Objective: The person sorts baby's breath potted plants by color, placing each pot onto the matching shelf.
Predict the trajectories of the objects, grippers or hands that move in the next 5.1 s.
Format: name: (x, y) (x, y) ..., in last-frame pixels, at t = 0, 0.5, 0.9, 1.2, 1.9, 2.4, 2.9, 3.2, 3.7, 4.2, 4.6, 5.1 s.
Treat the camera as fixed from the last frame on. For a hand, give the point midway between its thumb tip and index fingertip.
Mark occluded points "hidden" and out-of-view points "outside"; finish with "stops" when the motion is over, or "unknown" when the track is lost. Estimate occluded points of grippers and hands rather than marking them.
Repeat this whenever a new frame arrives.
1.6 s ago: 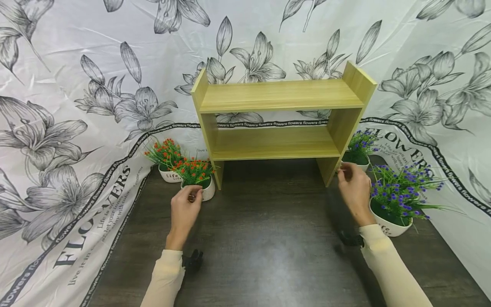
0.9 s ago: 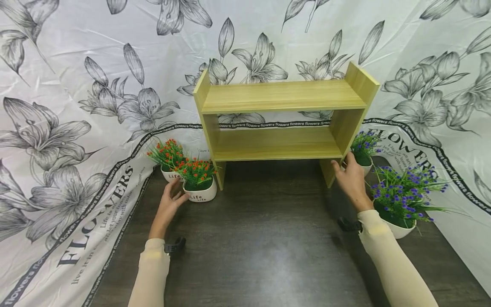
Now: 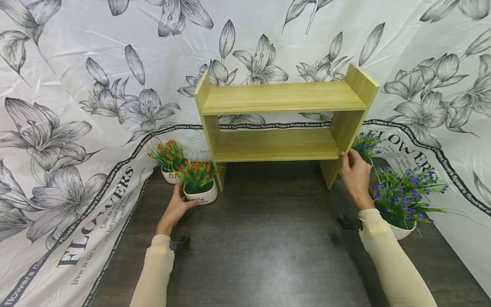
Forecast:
orange flowers in white pot: (199, 185) (200, 186) (201, 186) (200, 185) (211, 173) (235, 164) (258, 155) (273, 151) (297, 146) (315, 138) (328, 137) (327, 136)
left hand: (189, 189) (193, 189) (194, 190) (193, 189) (204, 180) (229, 170) (252, 162) (267, 158) (288, 151) (307, 144) (319, 141) (319, 137)

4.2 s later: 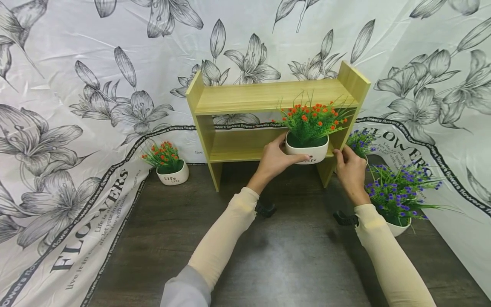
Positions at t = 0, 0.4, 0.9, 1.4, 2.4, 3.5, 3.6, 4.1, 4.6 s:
orange flowers in white pot: (308, 136) (321, 135) (321, 134) (319, 132) stops
left hand: (300, 143) (312, 140) (313, 136) (310, 132) (307, 131) (257, 136) (248, 137) (209, 140) (179, 150)

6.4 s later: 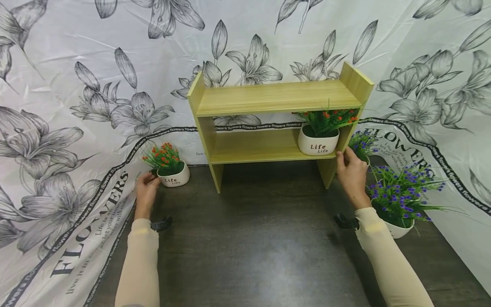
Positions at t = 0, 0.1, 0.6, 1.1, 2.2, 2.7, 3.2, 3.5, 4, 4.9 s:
left hand: (151, 175) (151, 176) (159, 174) (166, 174) (168, 175) (168, 174) (164, 174) (164, 174) (161, 173) (161, 170)

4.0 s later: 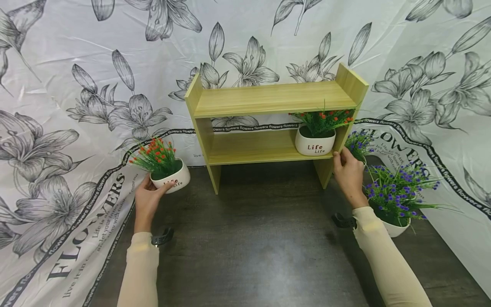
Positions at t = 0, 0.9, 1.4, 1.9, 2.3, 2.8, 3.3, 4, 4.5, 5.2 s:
orange flowers in white pot: (166, 167) (166, 163) (167, 160) (174, 157) (186, 151) (210, 148) (232, 146) (243, 143) (244, 141) (246, 139)
left hand: (159, 175) (158, 171) (163, 170) (169, 166) (179, 162) (201, 158) (223, 155) (236, 151) (236, 148) (238, 143)

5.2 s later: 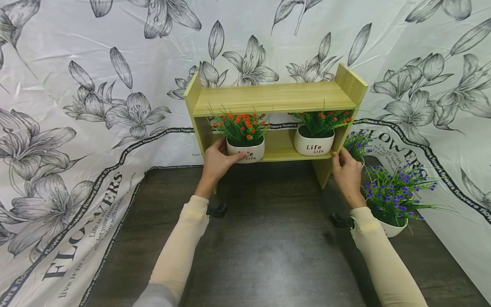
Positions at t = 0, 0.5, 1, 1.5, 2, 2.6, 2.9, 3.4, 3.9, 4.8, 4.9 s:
left hand: (238, 142) (236, 140) (235, 139) (234, 138) (227, 139) (205, 143) (197, 140) (201, 142) stops
right hand: (333, 150) (333, 150) (334, 151) (333, 150) (334, 150) (333, 150) (333, 151) (333, 151) (334, 150) (378, 153) (384, 154)

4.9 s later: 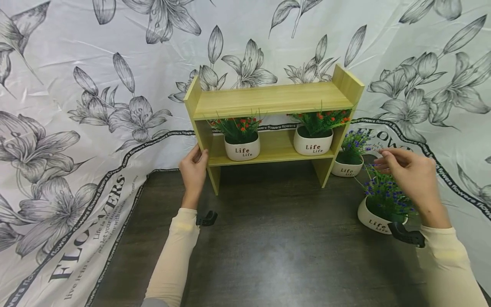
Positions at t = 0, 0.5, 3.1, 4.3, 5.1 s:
right hand: (381, 151) (422, 164) (404, 216) (387, 216) (387, 212)

